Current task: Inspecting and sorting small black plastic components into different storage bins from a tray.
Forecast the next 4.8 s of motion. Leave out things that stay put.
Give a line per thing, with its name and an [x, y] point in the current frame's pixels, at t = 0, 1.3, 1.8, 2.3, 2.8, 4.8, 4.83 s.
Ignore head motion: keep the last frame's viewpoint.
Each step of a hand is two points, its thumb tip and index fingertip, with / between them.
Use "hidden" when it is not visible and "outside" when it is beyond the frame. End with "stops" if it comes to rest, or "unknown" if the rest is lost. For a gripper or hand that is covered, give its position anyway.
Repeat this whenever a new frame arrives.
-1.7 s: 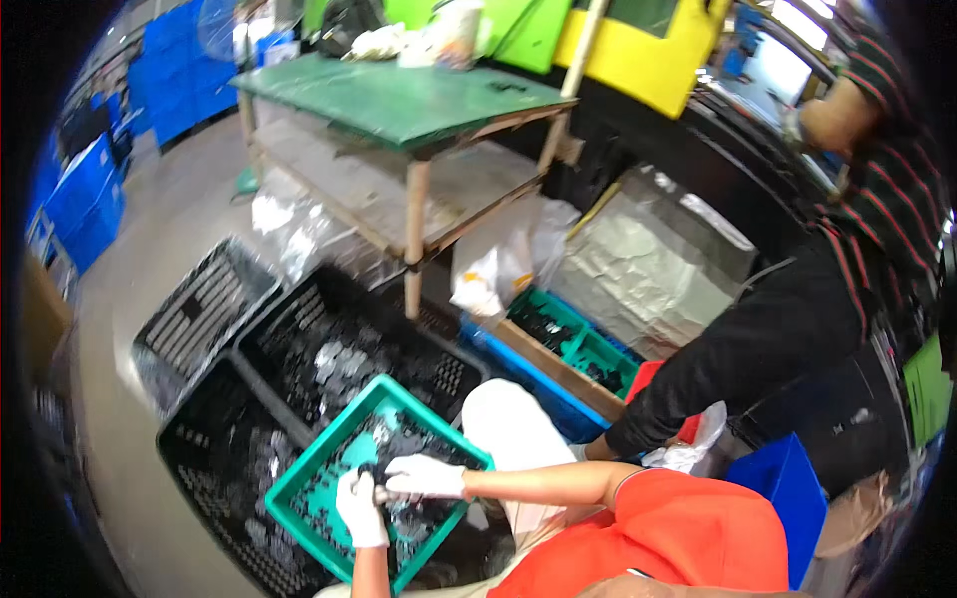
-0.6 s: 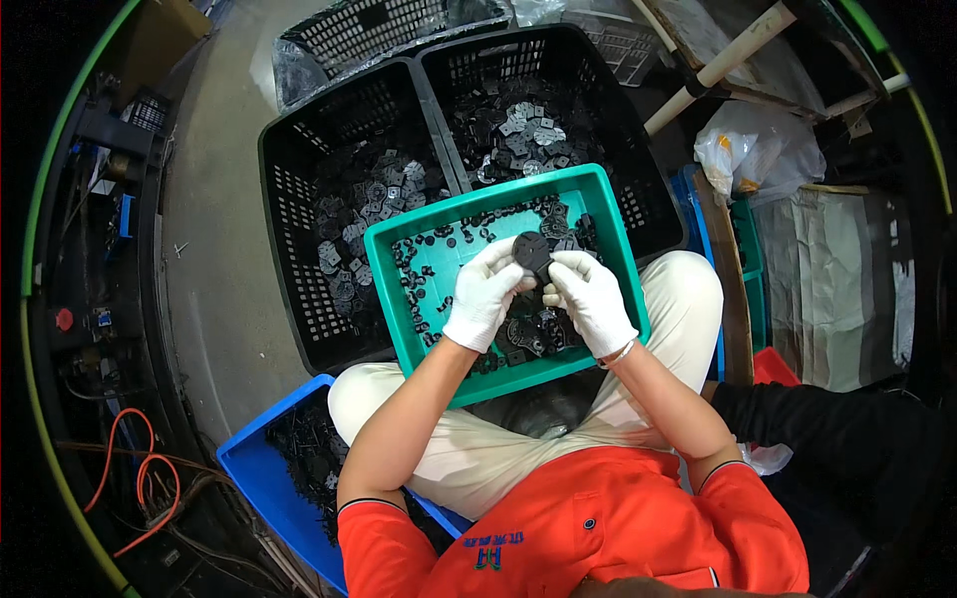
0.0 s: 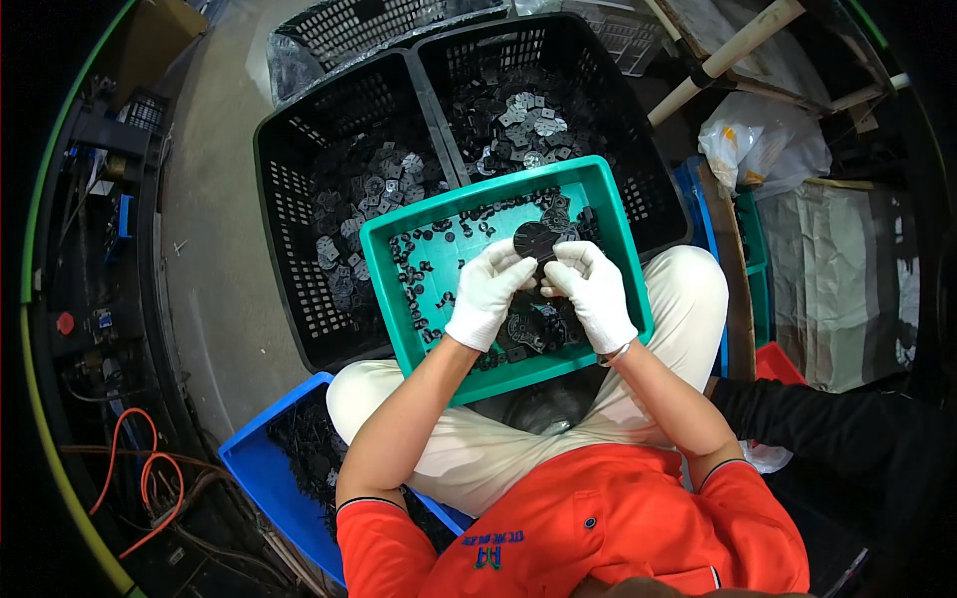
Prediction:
round black plastic plate: [534, 242] [499, 247] [512, 236] [516, 236] [523, 239] [590, 304] [589, 306]
round black plastic plate: hidden [557, 234] [557, 226] [552, 228] [543, 244] [622, 317] [620, 319]
left hand: [528, 262]/[528, 242] [503, 252]/[508, 250] [520, 252]/[519, 229] [525, 256]/[520, 232] [531, 261]/[526, 239] [614, 333]/[605, 309] [613, 334]/[603, 309]
right hand: [551, 267]/[553, 252] [571, 247]/[560, 248] [569, 246]/[549, 243] [562, 250]/[553, 254] [549, 264]/[544, 264] [627, 327]/[613, 297] [625, 328]/[611, 298]

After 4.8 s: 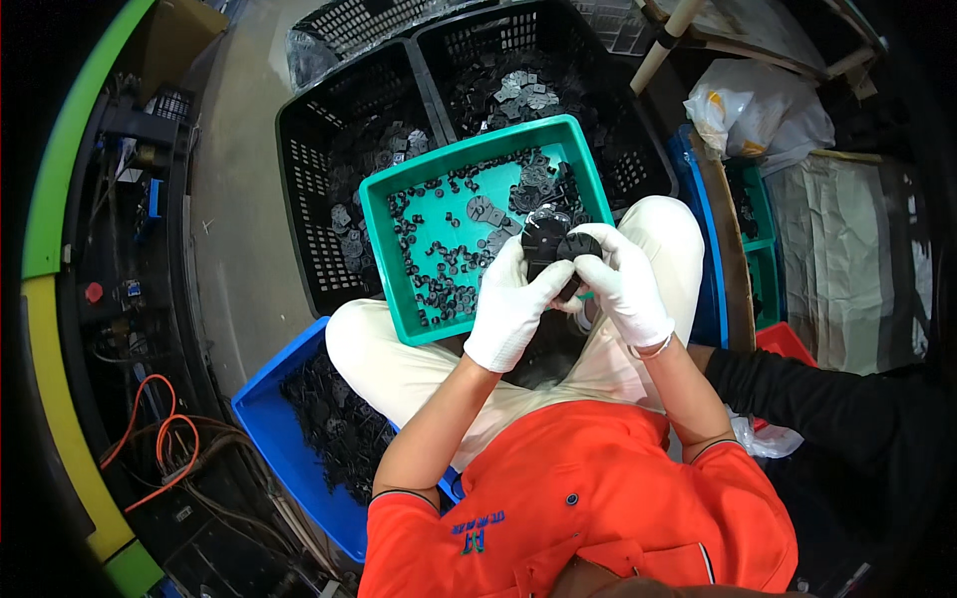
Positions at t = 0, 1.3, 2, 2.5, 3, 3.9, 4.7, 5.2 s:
round black plastic plate: hidden hidden [475, 198] [488, 194] [493, 188] [309, 310] hidden hidden
left hand: [566, 263]/[561, 243] [476, 241]/[471, 211] [477, 212]/[468, 192] [470, 205]/[455, 177] [486, 209]/[470, 176] [312, 322]/[303, 304] [499, 278]/[484, 249] [326, 441]/[308, 434]
right hand: [580, 260]/[571, 235] [550, 179]/[534, 160] [527, 167]/[521, 156] [508, 201]/[504, 198] [508, 208]/[505, 212] [554, 217]/[548, 206] [516, 260]/[505, 239] [528, 175]/[531, 168]

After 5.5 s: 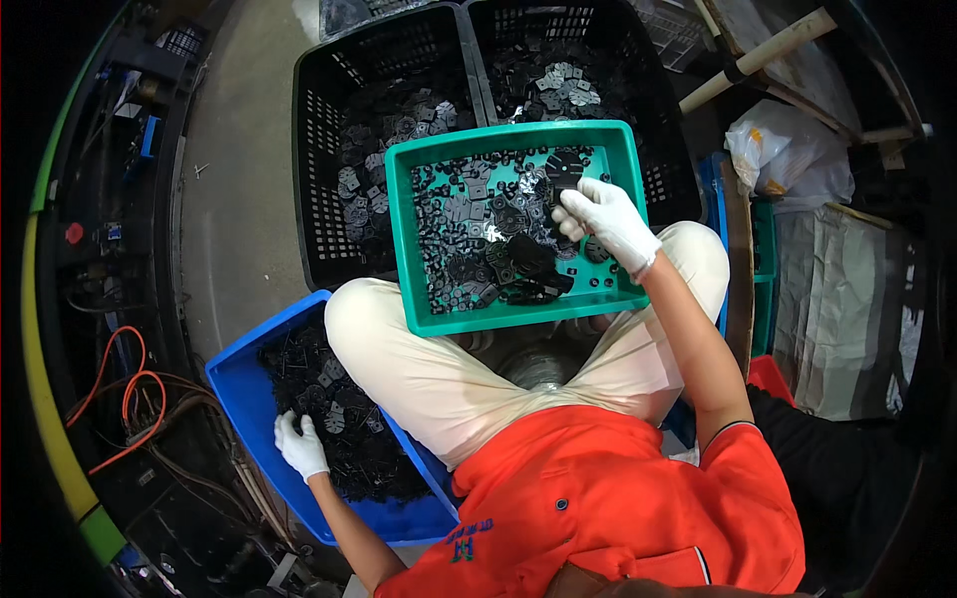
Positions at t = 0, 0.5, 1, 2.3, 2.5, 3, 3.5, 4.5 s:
round black plastic plate: [565, 179] [547, 208] [533, 225] hidden hidden hidden hidden hidden
round black plastic plate: hidden hidden hidden [535, 224] [536, 231] [532, 229] [532, 218] [502, 210]
left hand: [304, 420]/[288, 414] [387, 301]/[392, 286] [531, 238]/[524, 211] [463, 194]/[465, 185] [511, 228]/[518, 225] [524, 240]/[514, 209] [527, 243]/[519, 207] [499, 227]/[486, 205]
right hand: [563, 191]/[564, 208] [553, 239]/[563, 260] [551, 248]/[545, 261] [539, 238]/[541, 210] [555, 241]/[550, 223] [541, 255]/[537, 251] [543, 247]/[536, 250] [552, 235]/[543, 233]

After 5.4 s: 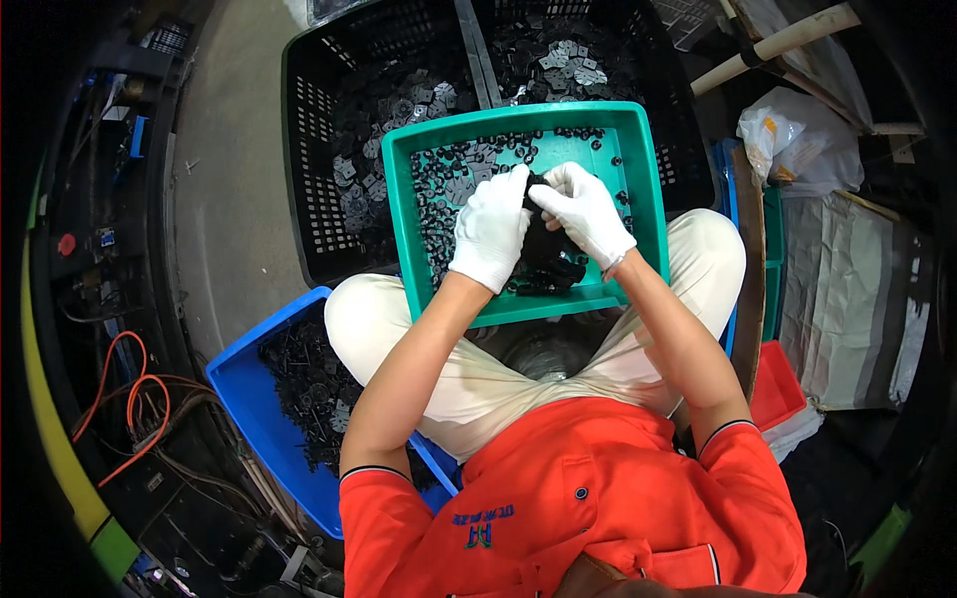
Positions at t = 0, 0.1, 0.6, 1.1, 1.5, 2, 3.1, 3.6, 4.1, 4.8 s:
round black plastic plate: [534, 188] [521, 182] [528, 184] [578, 114] hidden hidden hidden hidden hidden hidden
round black plastic plate: hidden hidden hidden hidden hidden hidden hidden [537, 206] [522, 200] [504, 193]
left hand: [525, 212]/[523, 171] [521, 204]/[520, 173] [529, 210]/[539, 195] [514, 211]/[513, 198] [525, 228]/[519, 207] [529, 218]/[532, 205] [534, 213]/[520, 187] [366, 163]/[347, 146] [528, 227]/[527, 205] [499, 216]/[499, 214]
right hand: [536, 185]/[542, 189] [539, 185]/[537, 189] [545, 206]/[542, 201] [587, 134]/[573, 145] [564, 194]/[548, 170] [571, 214]/[560, 196] [567, 220]/[557, 223] [539, 205]/[551, 187] [557, 204]/[547, 203] [548, 208]/[538, 212]

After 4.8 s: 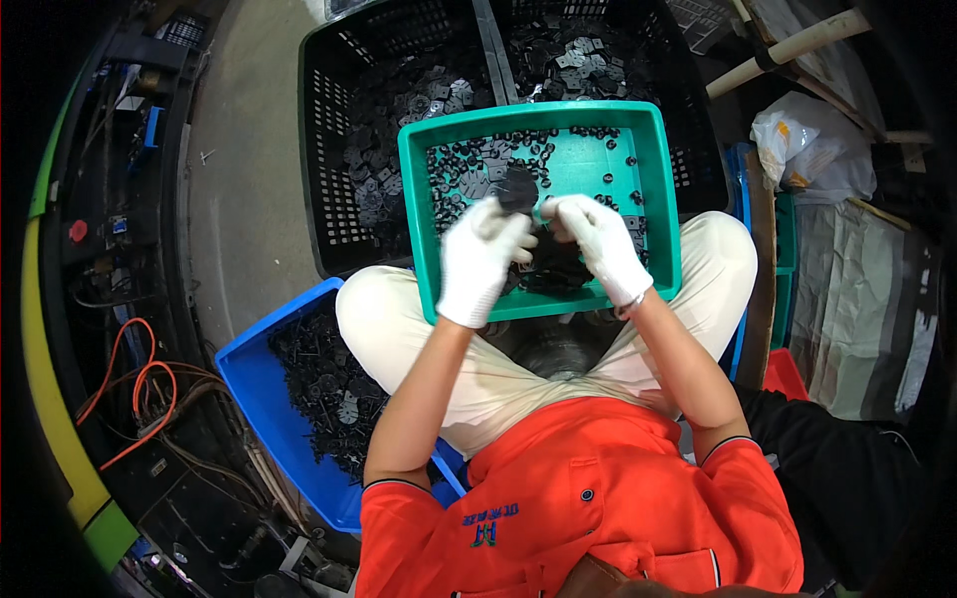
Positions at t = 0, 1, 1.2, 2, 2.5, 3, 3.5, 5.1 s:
round black plastic plate: hidden [548, 210] [538, 206] [548, 178] hidden hidden hidden hidden
round black plastic plate: hidden hidden hidden [505, 221] [524, 224] [545, 228] [552, 204] hidden
left hand: [512, 213]/[512, 210] [541, 225]/[542, 202] [539, 223]/[530, 194] [514, 235]/[504, 206] [534, 245]/[530, 222] [538, 238]/[541, 221] [543, 231]/[533, 195] [494, 193]/[479, 177]
right hand: [561, 206]/[551, 210] [564, 209]/[552, 186] [571, 210]/[564, 202] [568, 200]/[561, 196] [567, 227]/[576, 207] [567, 238]/[573, 217] [574, 226]/[572, 216] [558, 194]/[576, 174]

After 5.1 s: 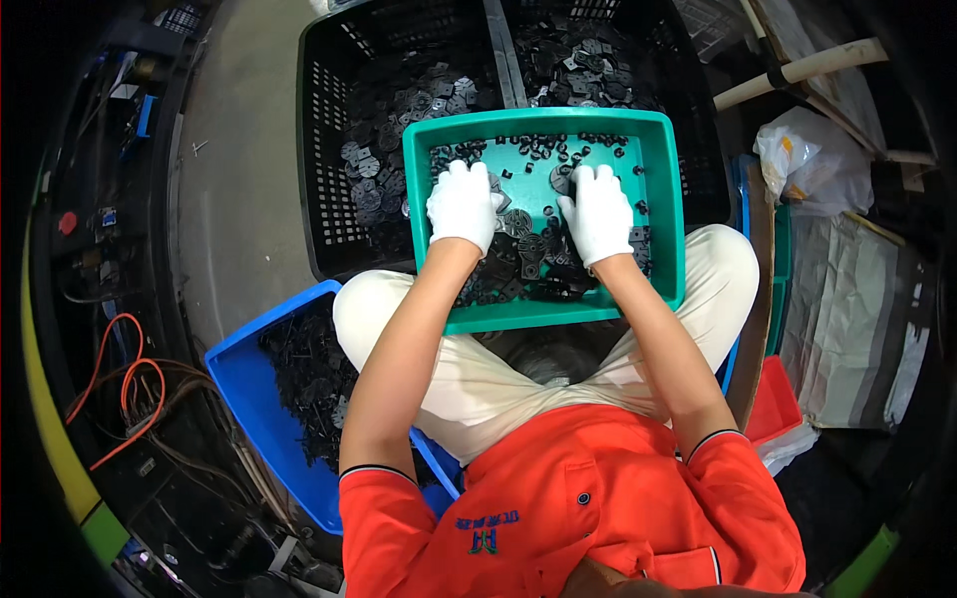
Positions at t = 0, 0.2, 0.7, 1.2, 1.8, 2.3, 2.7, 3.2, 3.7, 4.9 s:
round black plastic plate: [492, 185] [503, 181] [522, 180] [526, 181] [534, 183] [586, 113] hidden hidden hidden hidden
round black plastic plate: hidden hidden hidden hidden hidden hidden [555, 246] [541, 223] [542, 212] hidden
left hand: [498, 197]/[482, 179] [503, 199]/[481, 177] [523, 200]/[510, 165] [531, 194]/[520, 170] [533, 198]/[524, 157] [514, 198]/[506, 168] [529, 270]/[537, 232] [535, 231]/[535, 197] [537, 223]/[529, 186] [502, 220]/[507, 209]
right hand: [562, 200]/[582, 181] [581, 208]/[598, 194] [567, 215]/[576, 207] [581, 208]/[602, 191] [613, 122]/[608, 112] [610, 148]/[592, 151] [578, 258]/[580, 238] [565, 229]/[552, 227] [560, 228]/[556, 228] [532, 218]/[533, 202]

